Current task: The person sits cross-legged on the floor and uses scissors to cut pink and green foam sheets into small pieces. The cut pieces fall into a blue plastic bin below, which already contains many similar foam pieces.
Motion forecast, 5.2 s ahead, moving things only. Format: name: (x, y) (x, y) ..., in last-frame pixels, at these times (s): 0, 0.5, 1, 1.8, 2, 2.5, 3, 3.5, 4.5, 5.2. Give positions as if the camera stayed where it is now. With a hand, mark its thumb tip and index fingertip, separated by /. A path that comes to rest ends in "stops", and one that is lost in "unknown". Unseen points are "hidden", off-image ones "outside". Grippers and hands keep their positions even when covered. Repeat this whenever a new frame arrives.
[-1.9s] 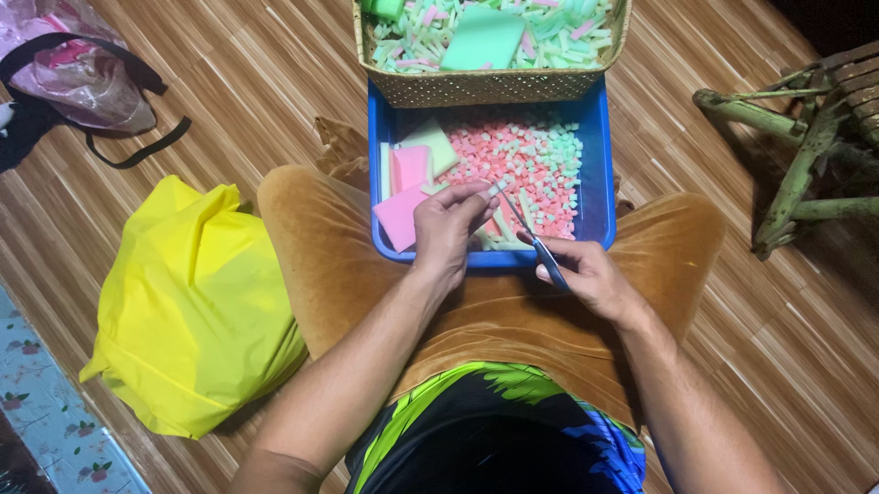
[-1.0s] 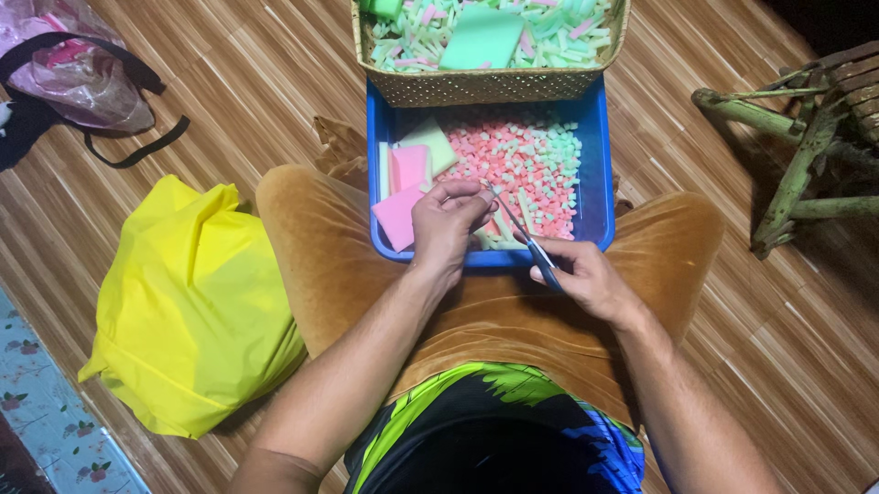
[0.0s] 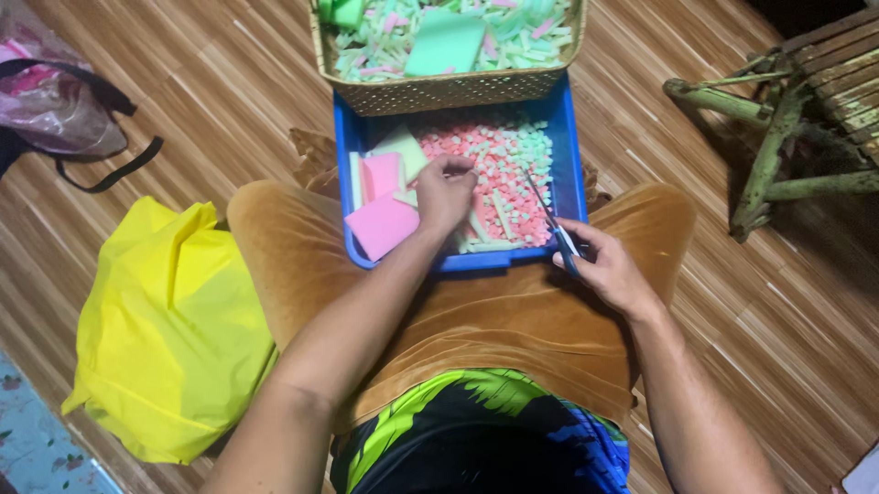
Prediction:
blue-handled scissors: (556, 228) (565, 227) (572, 231) (520, 246) (515, 247) (512, 246) (512, 244) (507, 245) stops
pale green foam strip: (501, 214) hidden hidden (471, 197) (467, 200) (465, 201) (457, 197) stops
left hand: (474, 171)/(471, 164) (510, 218)/(512, 213) (524, 206)/(523, 201) (470, 199)/(469, 193) (463, 202)/(464, 196) (463, 199)/(462, 196) (454, 199)/(450, 191) stops
right hand: (555, 259)/(551, 225) (563, 255)/(558, 225) (569, 251)/(561, 222) (528, 281)/(516, 243) (522, 282)/(512, 244) (519, 280)/(510, 244) (517, 278)/(506, 242) (511, 276)/(501, 242) stops

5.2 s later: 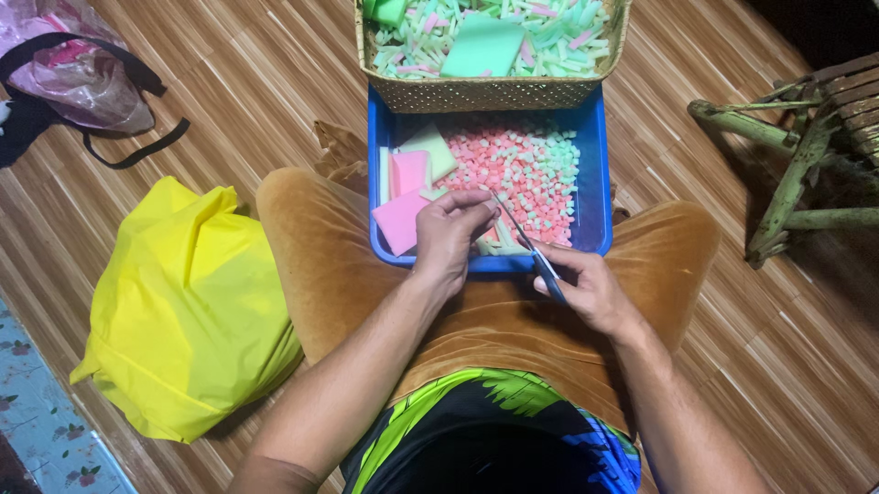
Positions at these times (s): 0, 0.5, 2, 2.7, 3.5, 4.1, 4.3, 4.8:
blue-handled scissors: (533, 250) (534, 250) (537, 252) (535, 251) (531, 251) (537, 251) (554, 243) (582, 234)
left hand: (492, 205)/(487, 195) (494, 206)/(489, 198) (485, 205)/(485, 196) (484, 205)/(489, 196) (489, 205)/(482, 195) (491, 210)/(483, 199) (492, 199)/(488, 191) (492, 196)/(518, 185)
right hand: (536, 285)/(526, 245) (536, 284)/(526, 243) (539, 284)/(526, 244) (536, 285)/(526, 247) (533, 285)/(524, 244) (538, 280)/(528, 250) (554, 271)/(547, 240) (577, 258)/(566, 238)

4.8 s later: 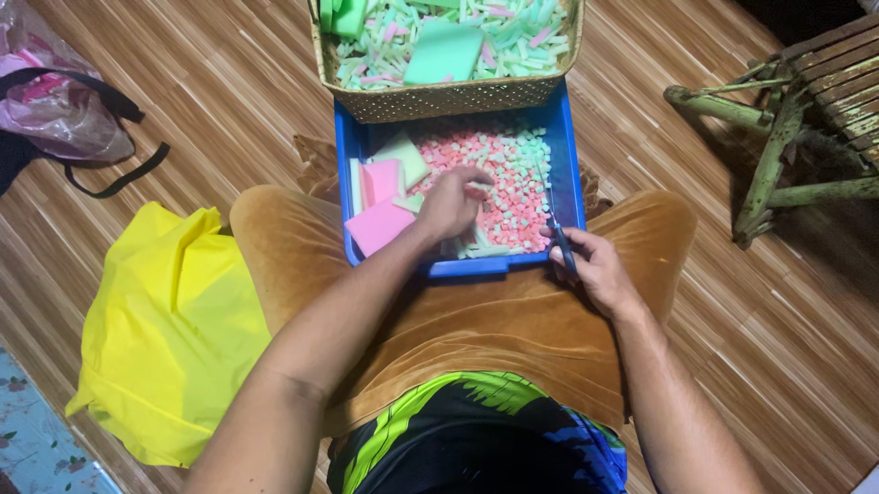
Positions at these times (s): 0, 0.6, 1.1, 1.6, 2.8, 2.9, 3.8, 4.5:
blue-handled scissors: (556, 229) (557, 228) (547, 241) (510, 250) (508, 253) (513, 251) (512, 251) (506, 253)
pale green foam strip: hidden hidden (474, 206) (462, 207) (462, 209) (459, 206) (455, 208) (464, 209)
left hand: (468, 197)/(493, 184) (479, 232)/(482, 228) (478, 210)/(481, 199) (460, 218)/(465, 203) (456, 211)/(458, 203) (452, 209)/(452, 201) (450, 211)/(449, 201) (461, 212)/(457, 207)
right hand: (552, 253)/(542, 234) (556, 253)/(543, 234) (545, 264)/(536, 239) (512, 282)/(504, 251) (515, 286)/(505, 260) (519, 282)/(508, 254) (516, 283)/(505, 253) (510, 288)/(501, 259)

